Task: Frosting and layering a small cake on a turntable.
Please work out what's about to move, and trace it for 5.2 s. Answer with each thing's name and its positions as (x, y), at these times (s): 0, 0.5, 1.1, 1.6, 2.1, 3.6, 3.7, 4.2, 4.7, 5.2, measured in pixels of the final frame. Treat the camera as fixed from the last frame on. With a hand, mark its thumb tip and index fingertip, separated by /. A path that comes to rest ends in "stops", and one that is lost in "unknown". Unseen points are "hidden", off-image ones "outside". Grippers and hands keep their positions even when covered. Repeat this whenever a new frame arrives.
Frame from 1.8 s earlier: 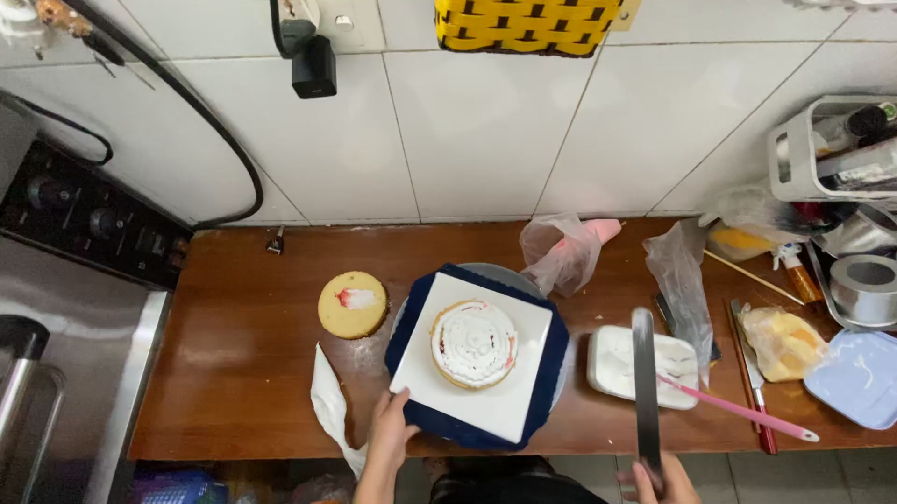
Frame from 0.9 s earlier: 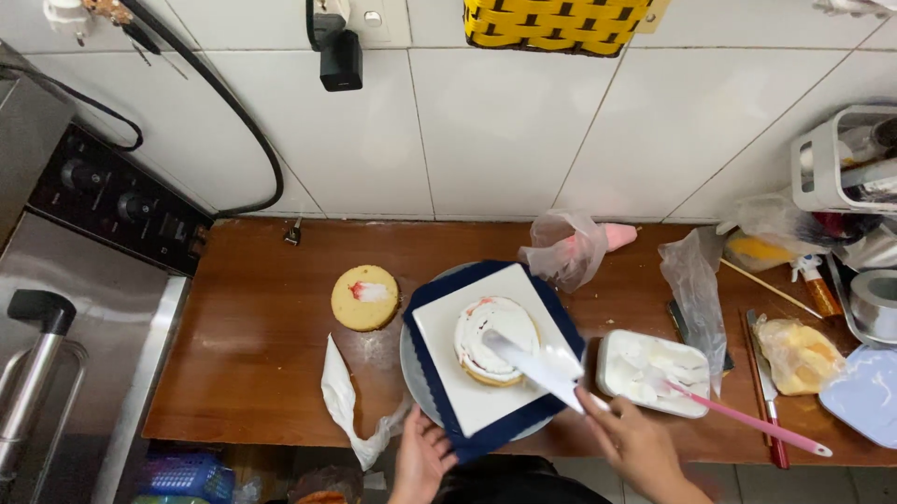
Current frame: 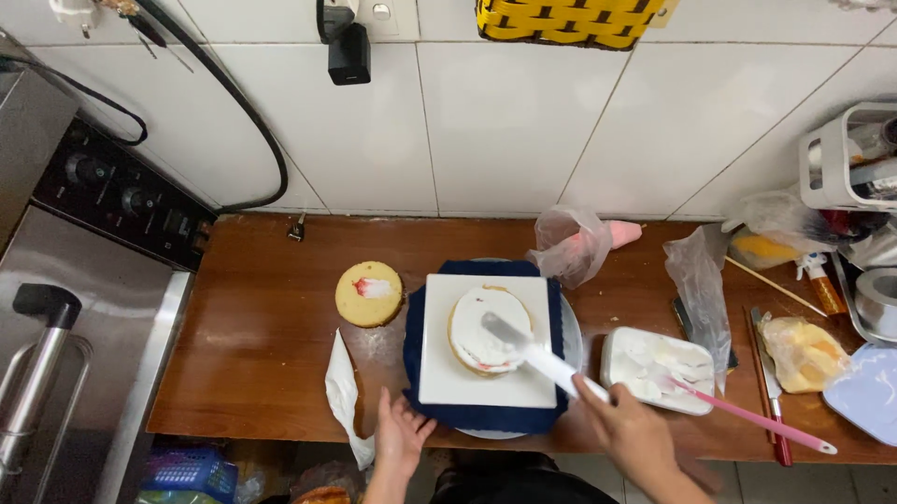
metal icing spatula with wooden handle: (572, 381) (579, 373) (577, 387) (569, 393) (572, 381) (582, 366) (581, 363) (609, 366) (466, 392) (517, 431)
round golden sponge cake layer: (369, 293) (369, 293) (369, 293) (369, 293) (369, 293) (367, 287) (366, 281) (337, 311) (405, 337) (370, 332)
left hand: (382, 391)/(416, 388) (390, 395)/(422, 393) (381, 393)/(415, 386) (372, 368)/(403, 371) (425, 426)/(484, 452) (353, 298)/(364, 302) (355, 285)/(364, 294) (335, 336)/(331, 317) (355, 371)/(395, 329) (316, 375)/(360, 320)
right hand: (584, 404)/(575, 373) (595, 405)/(584, 374) (594, 415)/(586, 390) (584, 419)/(576, 394) (582, 407)/(574, 387) (589, 370)/(565, 390) (590, 372)/(564, 392) (601, 387)/(589, 380) (490, 429)/(475, 396) (550, 464)/(526, 430)

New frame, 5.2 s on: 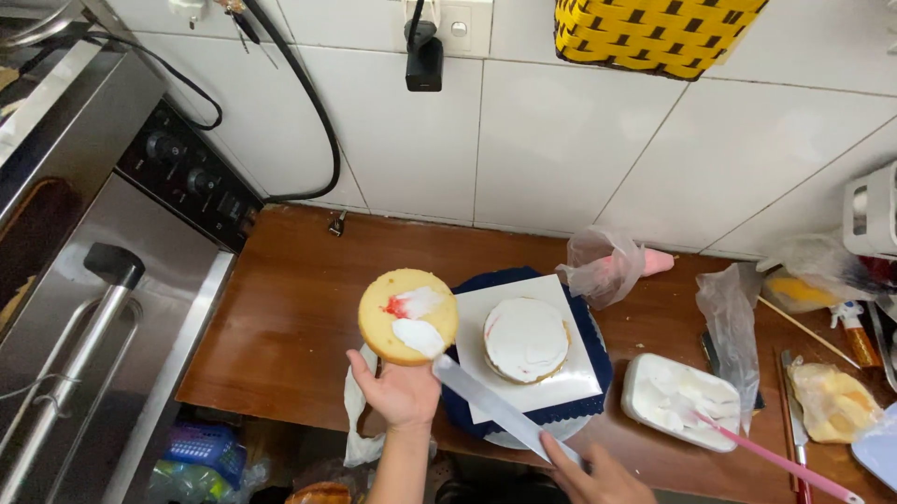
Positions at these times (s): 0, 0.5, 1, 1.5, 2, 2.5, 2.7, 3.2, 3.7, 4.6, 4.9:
metal icing spatula with wooden handle: (533, 437) (548, 433) (570, 404) (563, 412) (600, 445) (638, 474) (632, 458) (616, 418) (613, 401) stops
round golden sponge cake layer: (408, 316) (448, 327) (449, 339) (462, 367) (458, 362) (442, 353) (435, 355) (435, 339) (522, 316) (530, 321) (521, 327)
left hand: (352, 352)/(396, 307) (377, 350)/(429, 315) (372, 349)/(429, 318) (368, 348)/(455, 338) (367, 340)/(451, 334) (382, 348)/(434, 324) (377, 346)/(428, 321) (374, 322)/(448, 305) (520, 363)/(502, 267) (544, 360)/(515, 271) (483, 318)/(495, 299)
right hand: (563, 473)/(542, 436) (568, 459)/(548, 457) (595, 464)/(581, 420) (582, 449)/(566, 413) (633, 484)/(620, 454) outside/(642, 497) (629, 474)/(633, 459) (597, 437)/(596, 418) (576, 410)/(586, 397) (585, 394)/(591, 379) (586, 397)/(591, 381)

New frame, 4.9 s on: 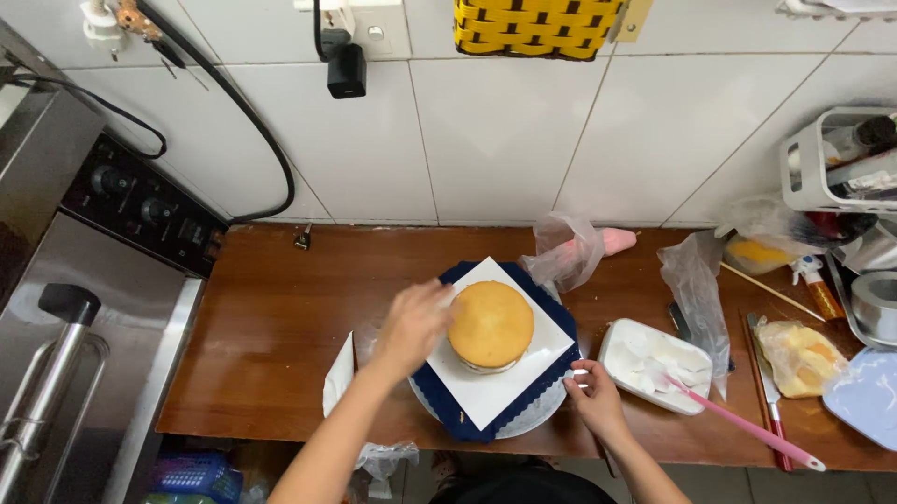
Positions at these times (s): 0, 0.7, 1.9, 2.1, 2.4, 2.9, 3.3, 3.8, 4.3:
left hand: (451, 318)/(460, 297) (508, 348)/(521, 319) (431, 383)/(418, 388) (454, 406)/(449, 407) (423, 411)/(427, 409) (437, 406)/(434, 403) (458, 429)/(450, 433) (442, 399)/(438, 396) (473, 420)/(472, 416)
right hand: (568, 383)/(572, 367) (563, 391)/(568, 382) (529, 378)/(555, 331) (494, 462)/(495, 415) (517, 437)/(532, 388) (514, 403)/(538, 345) (534, 420)/(544, 387) (513, 409)/(524, 411) (524, 379)/(527, 379)

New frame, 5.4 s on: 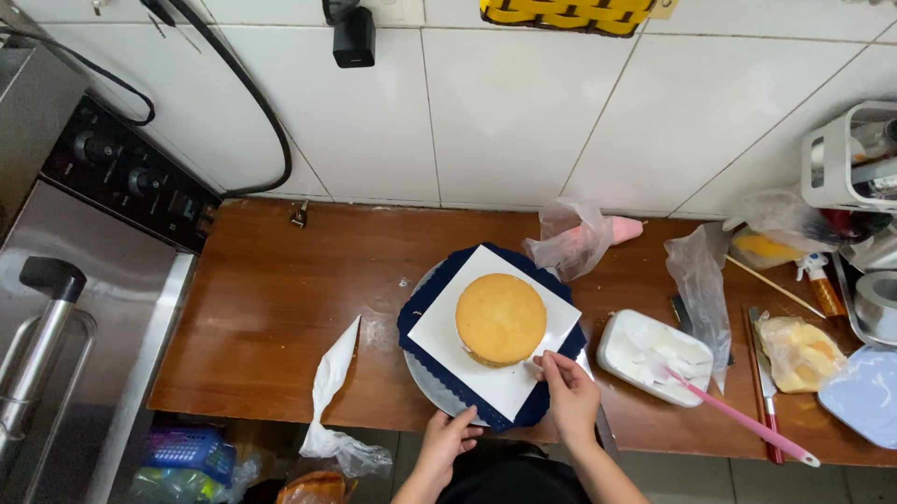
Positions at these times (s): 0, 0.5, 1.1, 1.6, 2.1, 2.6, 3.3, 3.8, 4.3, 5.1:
metal icing spatula with wooden handle: (598, 406) (598, 406) (598, 406) (598, 406) (598, 406) (598, 406) (598, 406) (579, 400) (610, 411) (428, 323)
square white cake board: (495, 333) (495, 333) (497, 332) (493, 326) (492, 333) (492, 330) (484, 331) (486, 332) (488, 338) (471, 337)
dark blue cloth: (492, 337) (492, 337) (492, 336) (492, 330) (492, 337) (491, 336) (485, 338) (485, 337) (485, 342) (472, 342)
left hand: (470, 411)/(470, 411) (473, 413)/(475, 413) (445, 396)/(442, 393) (451, 398)/(455, 401) (455, 407)/(458, 403) (464, 399)/(461, 394) (423, 389)/(436, 389) (462, 408)/(465, 409) (458, 409)/(460, 411) (453, 381)/(456, 391)
right hand: (547, 361)/(544, 356) (548, 361)/(544, 356) (707, 294)/(737, 251) (500, 432)/(530, 364) (519, 404)/(537, 332) (553, 388)/(570, 352) (504, 463)/(507, 409) (591, 419)/(599, 379) (633, 453)/(636, 440) (517, 325)/(503, 291)

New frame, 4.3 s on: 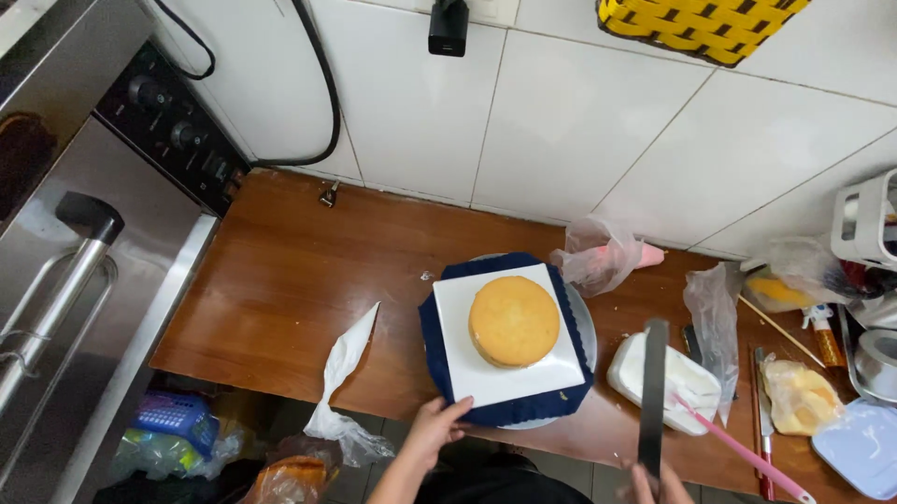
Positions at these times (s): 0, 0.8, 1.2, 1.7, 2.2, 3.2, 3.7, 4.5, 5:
metal icing spatula with wooden handle: (652, 413) (509, 299) (519, 299) (588, 252) (521, 268) (514, 323) (512, 332) (538, 370) (585, 380)
left hand: (467, 403)/(467, 406) (467, 374)/(467, 385) (461, 366)/(457, 376) (460, 380)/(453, 376) (484, 386)/(481, 388) (484, 373)/(458, 368) (475, 379)/(453, 366) (488, 401)/(483, 398) (453, 354)/(436, 354)
right hand: (635, 467)/(638, 455) (539, 327)/(529, 292) (543, 320)/(534, 296) (576, 280)/(522, 250) (502, 290)/(513, 281) (510, 331)/(519, 333) (511, 344)/(521, 349) (528, 358)/(535, 354) (555, 369)/(563, 374)

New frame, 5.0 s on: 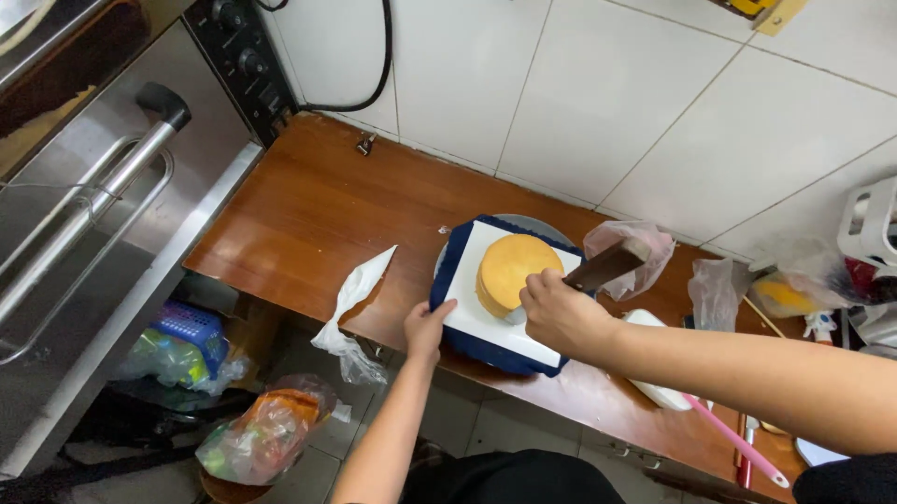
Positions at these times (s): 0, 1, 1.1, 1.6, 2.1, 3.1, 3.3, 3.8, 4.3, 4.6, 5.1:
metal icing spatula with wooden handle: (575, 283) (642, 273) (697, 275) (562, 322) (600, 370) (613, 320) (606, 325) (627, 353) (588, 401) (583, 379) (591, 377)
left hand: (457, 300)/(441, 302) (481, 325)/(463, 328) (476, 323)/(459, 327) (478, 339)/(473, 341) (478, 337)/(472, 341) (454, 299)/(439, 312) (453, 295)/(438, 308) (450, 297)/(442, 304) (446, 301)/(441, 311) (453, 307)/(446, 318) (461, 318)/(459, 320)
right hand: (550, 302)/(557, 308) (606, 294)/(611, 300) (651, 320)/(636, 302) (560, 342)/(556, 319) (610, 397)/(597, 359) (580, 307)/(572, 281) (571, 312)/(564, 288) (619, 372)/(620, 342) (594, 407)/(585, 415) (588, 358)/(592, 344) (519, 348)/(535, 305)

